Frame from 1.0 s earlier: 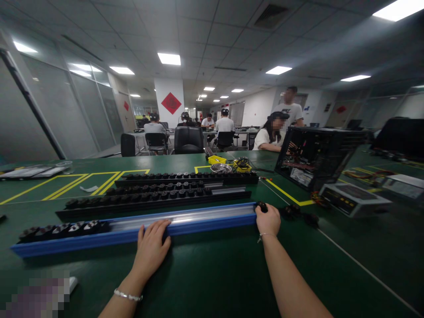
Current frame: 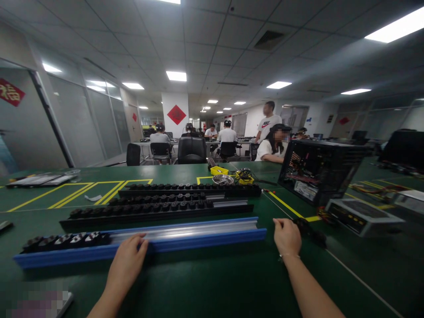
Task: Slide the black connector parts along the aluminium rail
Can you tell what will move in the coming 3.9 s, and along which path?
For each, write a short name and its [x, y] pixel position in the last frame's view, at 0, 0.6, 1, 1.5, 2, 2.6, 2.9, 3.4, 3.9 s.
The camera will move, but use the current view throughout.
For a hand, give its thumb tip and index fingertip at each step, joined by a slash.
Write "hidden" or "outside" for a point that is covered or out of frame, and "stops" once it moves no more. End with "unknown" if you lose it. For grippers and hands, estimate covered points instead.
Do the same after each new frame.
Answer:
black connector part: [103, 238] [103, 238] [105, 238] [102, 239] [103, 238] [101, 238] [102, 237] [106, 238] [113, 237]
left hand: [148, 240]/[147, 247] [128, 241]/[110, 236] [116, 237]/[105, 234] [112, 237]/[105, 235] [113, 237]/[110, 235] [113, 236]/[110, 235] [112, 235]/[112, 235] [115, 235]/[111, 234] [121, 236]/[119, 233]
right hand: [274, 220]/[274, 224] [233, 227]/[236, 237] [234, 227]/[237, 237] [233, 228]/[235, 237] [229, 234]/[233, 235] stops

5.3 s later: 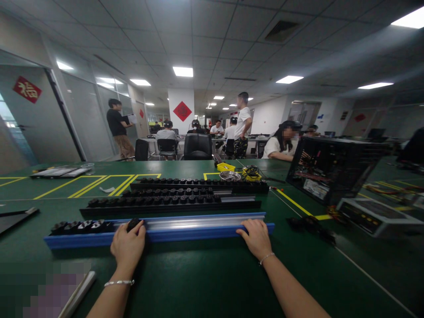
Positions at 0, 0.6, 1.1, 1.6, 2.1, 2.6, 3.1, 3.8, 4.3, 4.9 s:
black connector part: [134, 225] [137, 225] [143, 224] [147, 224] [148, 224] [150, 224] [154, 223] [156, 223] [157, 222] [161, 222]
left hand: [141, 225]/[140, 222] [143, 225]/[142, 222] [149, 226]/[148, 222] [151, 226]/[151, 222] [153, 226]/[153, 222] [155, 226]/[156, 221] [159, 227]/[160, 221] [160, 227]/[161, 220] [162, 228]/[162, 221] [167, 228]/[167, 220]

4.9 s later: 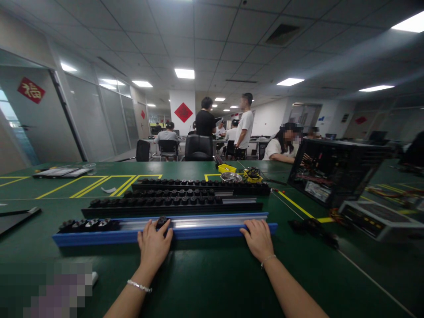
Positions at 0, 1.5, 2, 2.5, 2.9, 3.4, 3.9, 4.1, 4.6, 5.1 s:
black connector part: [163, 223] [168, 223] [172, 222] [175, 222] [177, 222] [179, 221] [182, 221] [183, 221] [187, 221] [190, 221]
left hand: [168, 229]/[169, 221] [173, 230]/[173, 221] [175, 232]/[177, 222] [178, 233]/[180, 222] [179, 234]/[181, 223] [180, 235]/[183, 223] [182, 239]/[186, 223] [184, 239]/[187, 223] [188, 241]/[191, 223] [189, 240]/[188, 223]

